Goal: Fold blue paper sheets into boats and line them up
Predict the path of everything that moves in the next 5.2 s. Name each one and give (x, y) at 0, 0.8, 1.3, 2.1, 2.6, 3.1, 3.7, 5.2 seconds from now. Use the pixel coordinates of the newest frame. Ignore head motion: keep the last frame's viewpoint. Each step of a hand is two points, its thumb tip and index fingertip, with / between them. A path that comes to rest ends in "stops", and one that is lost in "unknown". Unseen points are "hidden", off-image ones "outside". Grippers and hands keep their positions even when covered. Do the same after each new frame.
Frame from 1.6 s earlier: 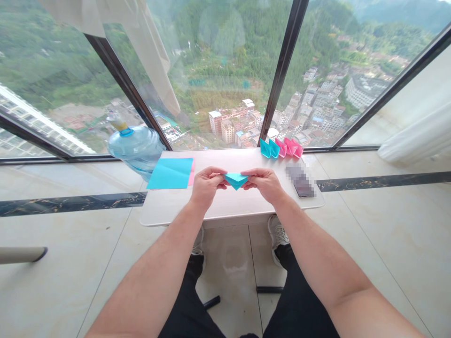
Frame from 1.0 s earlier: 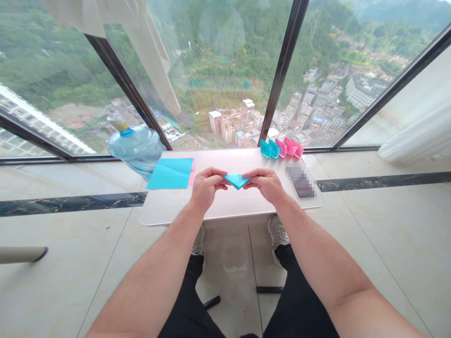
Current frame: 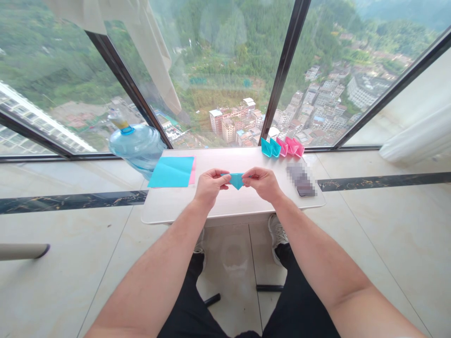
folded blue paper: (237, 180) (241, 182) (240, 181) (240, 183) (240, 187) (239, 191) (239, 190) (235, 187)
left hand: (233, 176)/(228, 174) (240, 178)/(234, 177) (238, 177)/(232, 176) (236, 177)/(230, 180) (237, 183)/(235, 185) (235, 187)/(237, 188) (236, 185)/(236, 187) (233, 184)/(231, 186)
right hand: (242, 181)/(244, 179) (240, 178)/(241, 179) (241, 178)/(241, 180) (240, 180)/(239, 182) (239, 182)/(238, 185) (240, 186)/(238, 188) (239, 184)/(238, 186) (240, 180)/(244, 186)

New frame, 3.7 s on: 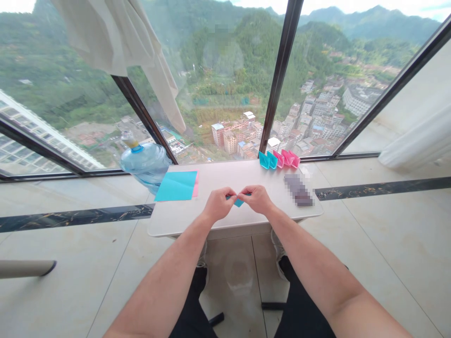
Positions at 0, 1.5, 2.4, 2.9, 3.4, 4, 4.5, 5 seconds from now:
folded blue paper: (239, 202) (235, 199) (239, 201) (240, 197) (238, 192) (239, 187) stops
left hand: (236, 197)/(237, 199) (233, 196)/(232, 198) (239, 197)/(237, 199) (235, 194)/(234, 197) (228, 190)/(229, 194) (231, 191)/(231, 190) (238, 192)/(238, 189) (239, 194)/(238, 192)
right hand: (239, 196)/(238, 198) (240, 193)/(243, 198) (240, 194)/(239, 197) (244, 190)/(243, 193) (245, 185)/(249, 190) (245, 184)/(243, 185) (243, 186)/(243, 180) (243, 186)/(242, 181)

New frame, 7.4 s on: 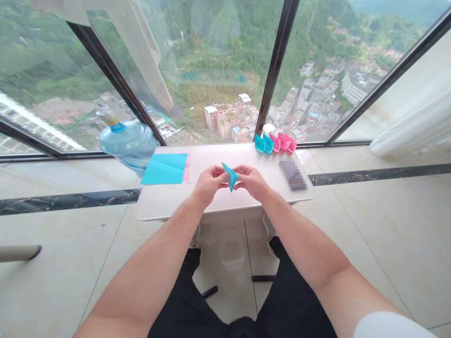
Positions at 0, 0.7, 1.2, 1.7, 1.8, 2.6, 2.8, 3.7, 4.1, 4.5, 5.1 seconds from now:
folded blue paper: (231, 177) (229, 172) (232, 175) (231, 180) (232, 180) (233, 177) (234, 177) (236, 175) (238, 174) (238, 173) (241, 170)
left hand: (233, 173)/(226, 174) (232, 175)/(227, 171) (231, 174)/(232, 169) (230, 181)/(231, 176) (230, 180)/(230, 179) (232, 177)/(229, 178) (231, 176)/(228, 178) (231, 177)/(231, 178) (232, 177)/(232, 178) (232, 176)/(232, 177) (236, 177)/(233, 175)
right hand: (231, 175)/(231, 174) (226, 179)/(228, 172) (233, 176)/(229, 172) (235, 178)/(233, 179) (236, 178)/(234, 179) (238, 175)/(237, 173) (238, 175)/(238, 173) (240, 173)/(239, 171) (240, 173)/(239, 171) (239, 172)/(240, 168) (240, 168)/(243, 165)

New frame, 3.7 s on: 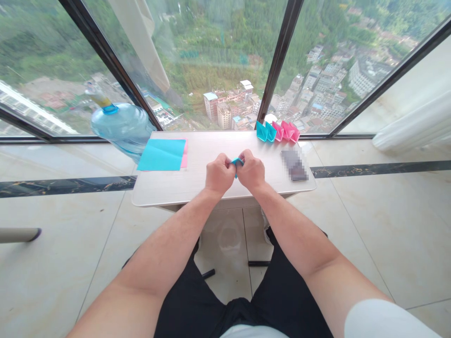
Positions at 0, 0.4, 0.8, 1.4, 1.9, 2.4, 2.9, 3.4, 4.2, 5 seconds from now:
folded blue paper: (236, 163) (237, 163) (238, 162) (241, 158) (239, 161) (223, 171) (222, 179) (222, 179) (225, 167) (228, 167)
left hand: (231, 165)/(231, 166) (232, 165)/(231, 167) (232, 164)/(232, 165) (236, 165)/(233, 163) (239, 157)/(239, 156) (227, 167)/(236, 167) (229, 174)/(235, 177) (230, 175)/(231, 176) (234, 167)/(231, 165) (230, 162)/(235, 163)
right hand: (239, 162)/(239, 160) (240, 162)/(239, 160) (239, 161)/(240, 156) (240, 156)/(244, 154) (239, 158)/(240, 158) (237, 161)/(234, 158) (230, 173)/(230, 173) (232, 171)/(235, 172) (232, 163)/(233, 161) (234, 162)/(232, 162)

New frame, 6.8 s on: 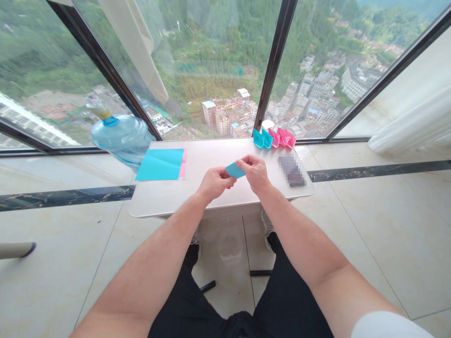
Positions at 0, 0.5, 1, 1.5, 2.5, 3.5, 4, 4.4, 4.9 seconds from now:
folded blue paper: (235, 170) (229, 167) (228, 172) (225, 168) (225, 164) (230, 170) (223, 164) (222, 161) (227, 163)
left hand: (236, 180)/(233, 181) (235, 173)/(230, 175) (230, 168)/(226, 169) (226, 164)/(222, 166) (227, 166)/(220, 164) (230, 164)/(225, 167) (224, 160)/(219, 165) (228, 163)/(223, 162) (222, 160)/(228, 164)
right hand: (236, 161)/(240, 166) (229, 170)/(232, 173) (226, 173)/(235, 179) (226, 175)/(230, 181) (229, 169)/(232, 174) (235, 164)/(237, 169) (231, 167)/(232, 172) (230, 167)/(234, 167) (232, 164)/(233, 165)

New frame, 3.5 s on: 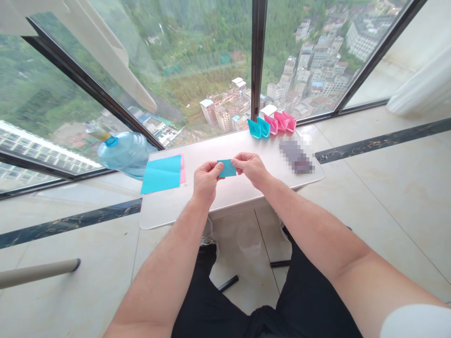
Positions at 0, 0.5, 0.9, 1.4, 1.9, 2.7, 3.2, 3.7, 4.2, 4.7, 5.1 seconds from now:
folded blue paper: (227, 168) (218, 164) (217, 161) (223, 162) (225, 170) (226, 167) (225, 169) (225, 172) (225, 175) stops
left hand: (225, 163)/(221, 167) (218, 159)/(215, 165) (223, 161)/(219, 161) (216, 159)/(223, 162) (228, 170)/(223, 169) (226, 170)/(224, 170) (224, 163)/(223, 167) (225, 163)/(225, 162) (224, 164)/(224, 165) (226, 167)/(221, 167) (228, 172)/(227, 167)
right hand: (230, 161)/(234, 166) (227, 165)/(230, 170) (227, 165)/(231, 164) (227, 162)/(229, 163) (221, 169)/(227, 170) (231, 167)/(231, 168) (230, 166)/(228, 162) (227, 166)/(225, 168) stops

